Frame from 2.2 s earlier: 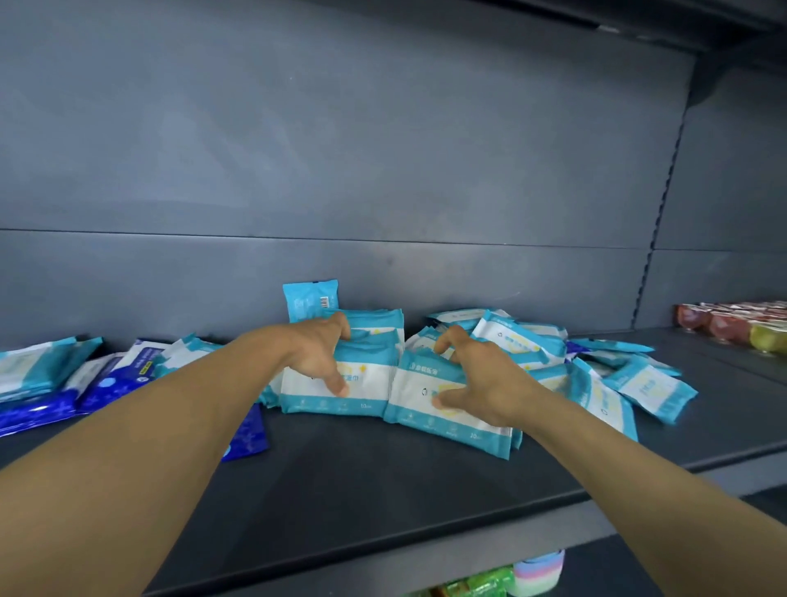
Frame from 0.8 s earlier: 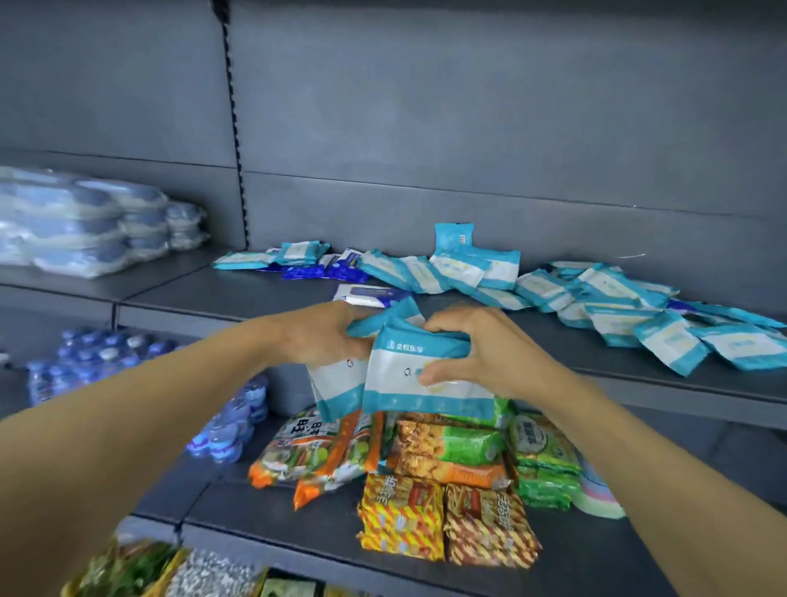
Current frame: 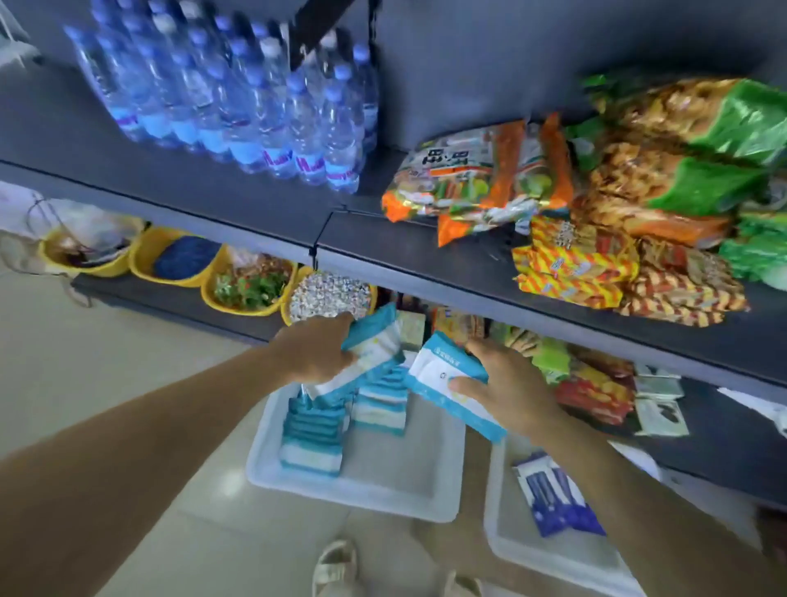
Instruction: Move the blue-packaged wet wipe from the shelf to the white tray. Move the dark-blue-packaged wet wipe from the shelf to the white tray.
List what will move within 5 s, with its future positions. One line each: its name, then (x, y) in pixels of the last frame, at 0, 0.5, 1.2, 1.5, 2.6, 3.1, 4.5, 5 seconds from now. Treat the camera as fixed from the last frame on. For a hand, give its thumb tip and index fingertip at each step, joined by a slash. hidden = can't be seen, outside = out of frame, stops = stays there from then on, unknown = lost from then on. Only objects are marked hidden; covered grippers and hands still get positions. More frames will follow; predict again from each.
teal wet wipe packs: (362, 354) (332, 402) (344, 427) (365, 445) (372, 433) (376, 434) hidden hidden
teal wet wipe packs: (453, 384) (384, 429) (377, 410) (380, 417) (382, 413) (382, 413) hidden hidden
left hand: (357, 350)/(349, 330) (326, 399)/(325, 375) (339, 424)/(345, 401) (358, 439)/(369, 419) (355, 430)/(360, 402) (367, 400)/(371, 378) outside outside
right hand: (444, 377)/(459, 355) (388, 427)/(392, 408) (378, 429)/(390, 402) (383, 414)/(395, 392) (391, 432)/(403, 401) (404, 411)/(412, 386) outside outside

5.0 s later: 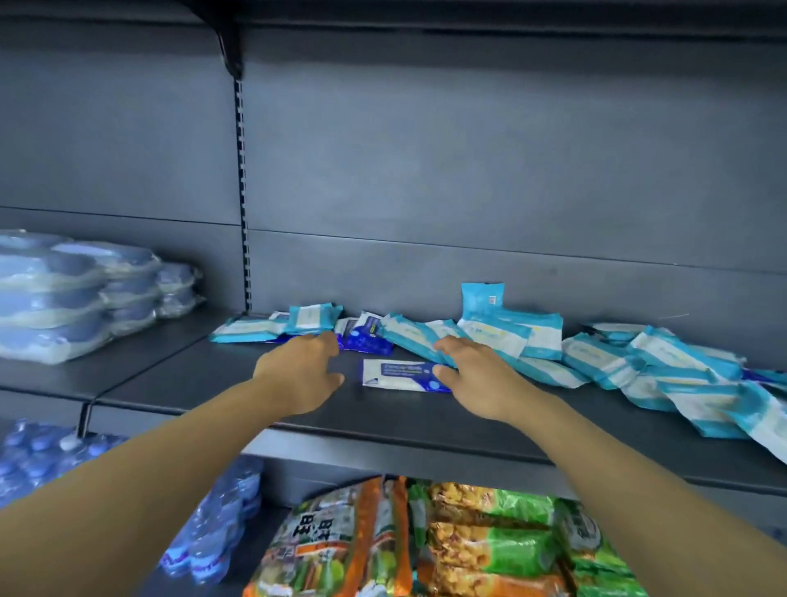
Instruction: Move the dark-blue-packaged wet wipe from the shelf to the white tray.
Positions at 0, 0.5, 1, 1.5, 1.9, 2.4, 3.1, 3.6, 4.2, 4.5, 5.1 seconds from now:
dark-blue alcohol wipe pack: (406, 377) (411, 378) (390, 366) (369, 360) (369, 360) (369, 360) (394, 379) (404, 384) (412, 385) stops
dark-blue alcohol wipe pack: (310, 357) (310, 357) (310, 357) (310, 357) (310, 366) (388, 337) (405, 369) (411, 369) (419, 374) stops
dark-blue alcohol wipe packs: (363, 334) (363, 334) (363, 334) (363, 334) (363, 334) (363, 334) (372, 336) (371, 336) (353, 309) (373, 309) (425, 322)
teal wet wipe packs: (314, 318) (304, 310) (295, 311) (289, 323) (282, 327) (260, 336) (260, 322) stops
left hand: (342, 371)/(333, 347) (326, 345)/(326, 330) (317, 336)/(327, 332) (311, 336)/(310, 321) (308, 352)/(299, 330) (315, 345)/(303, 330) (366, 320)/(347, 316) (373, 333)/(346, 322) (343, 307)/(335, 291) (350, 305)/(352, 288) (380, 303)/(389, 312)
right hand: (433, 361)/(432, 336) (399, 380)/(415, 367) (404, 357)/(407, 354) (348, 349)/(359, 354) (320, 376)/(341, 360) (421, 326)/(412, 325) (392, 380)/(410, 352) (399, 379)/(418, 338) (387, 314)/(400, 311) (390, 310)/(398, 305) (426, 296)/(437, 299)

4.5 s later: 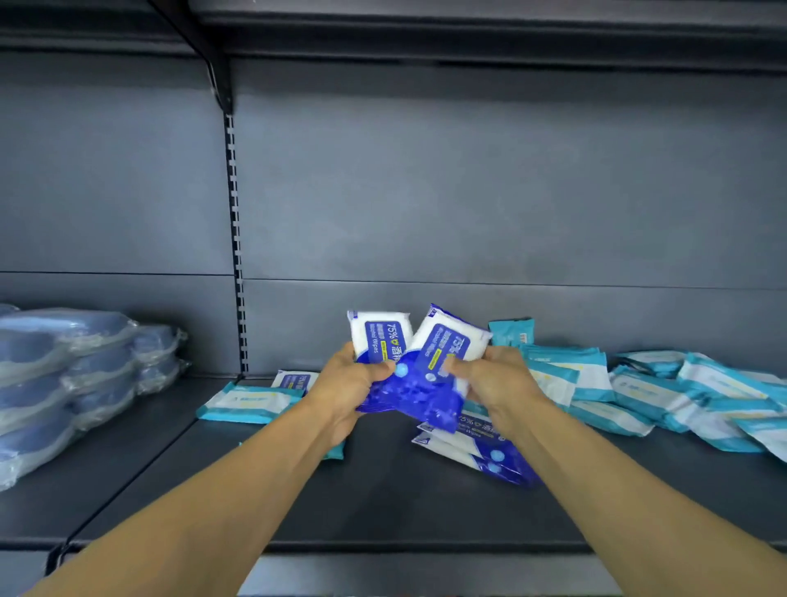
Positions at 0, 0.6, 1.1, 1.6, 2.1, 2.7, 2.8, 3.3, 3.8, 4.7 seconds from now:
dark-blue alcohol wipe packs: (416, 367) (480, 377) (479, 436) (459, 429) (444, 429) (428, 416) (428, 415) (436, 413) (411, 398) (404, 416)
teal wet wipe packs: (330, 448) (330, 448) (330, 448) (330, 448) (321, 429) (321, 433) (315, 431) (346, 434) (266, 398) (257, 412)
teal wet wipe pack: (250, 402) (250, 402) (250, 402) (250, 402) (250, 402) (250, 402) (250, 402) (250, 402) (250, 402) (212, 429)
left hand: (394, 366)/(390, 345) (427, 360)/(433, 368) (443, 418)/(436, 405) (360, 409)/(360, 383) (333, 421)/(297, 413) (324, 433)/(296, 416) (317, 430)/(294, 420) (347, 414)/(332, 413) (280, 388)/(273, 380) (276, 416)/(275, 378)
right hand: (439, 367)/(444, 360) (482, 348)/(492, 350) (462, 412)/(484, 415) (448, 456)/(457, 409) (428, 454)/(447, 398) (411, 438)/(435, 395) (410, 436)/(435, 395) (419, 430)/(442, 392) (396, 416)/(420, 381) (391, 444)/(408, 397)

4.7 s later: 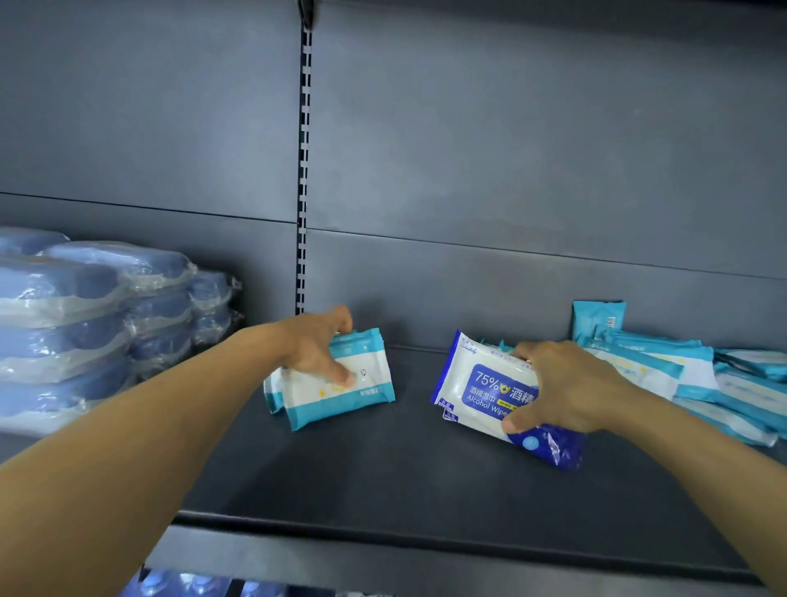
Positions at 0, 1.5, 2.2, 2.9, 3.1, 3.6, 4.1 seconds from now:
dark-blue alcohol wipe packs: (507, 399) outside outside outside outside outside outside
teal wet wipe packs: (334, 378) hidden outside outside outside outside outside
left hand: (351, 384)/(346, 341) outside outside outside outside outside outside
right hand: (494, 429)/(509, 378) outside outside outside outside outside outside

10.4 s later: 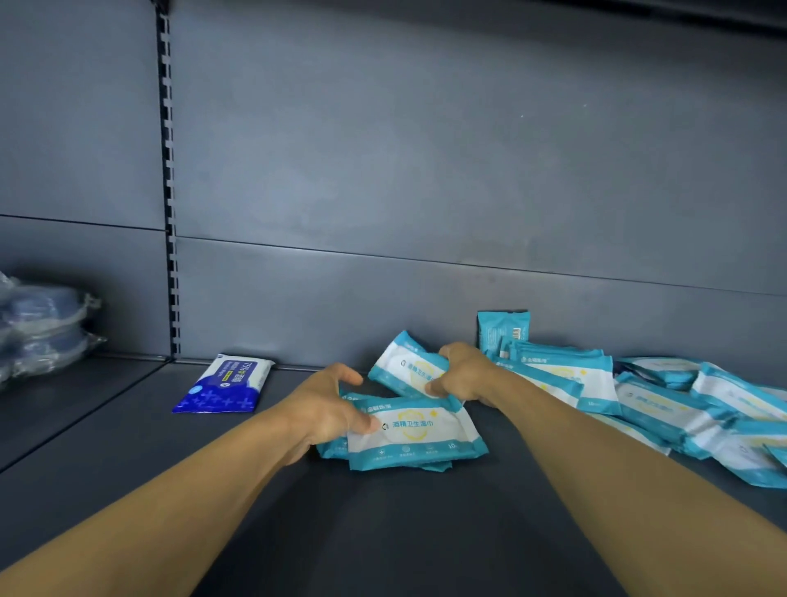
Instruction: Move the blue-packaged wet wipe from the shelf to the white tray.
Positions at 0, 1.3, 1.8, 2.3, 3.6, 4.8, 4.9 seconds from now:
teal wet wipe packs: (406, 432) (490, 445) (469, 434) (473, 425) outside hidden hidden
teal wet wipe packs: (544, 382) (544, 382) (540, 381) (556, 383) (695, 561) hidden hidden
left hand: (380, 423)/(368, 378) (504, 449)/(471, 417) (489, 440)/(472, 395) (494, 427)/(477, 377) outside unknown
right hand: (424, 389)/(432, 371) (579, 376)/(571, 361) (546, 370)/(552, 355) (566, 391)/(572, 344) outside/(722, 516) unknown

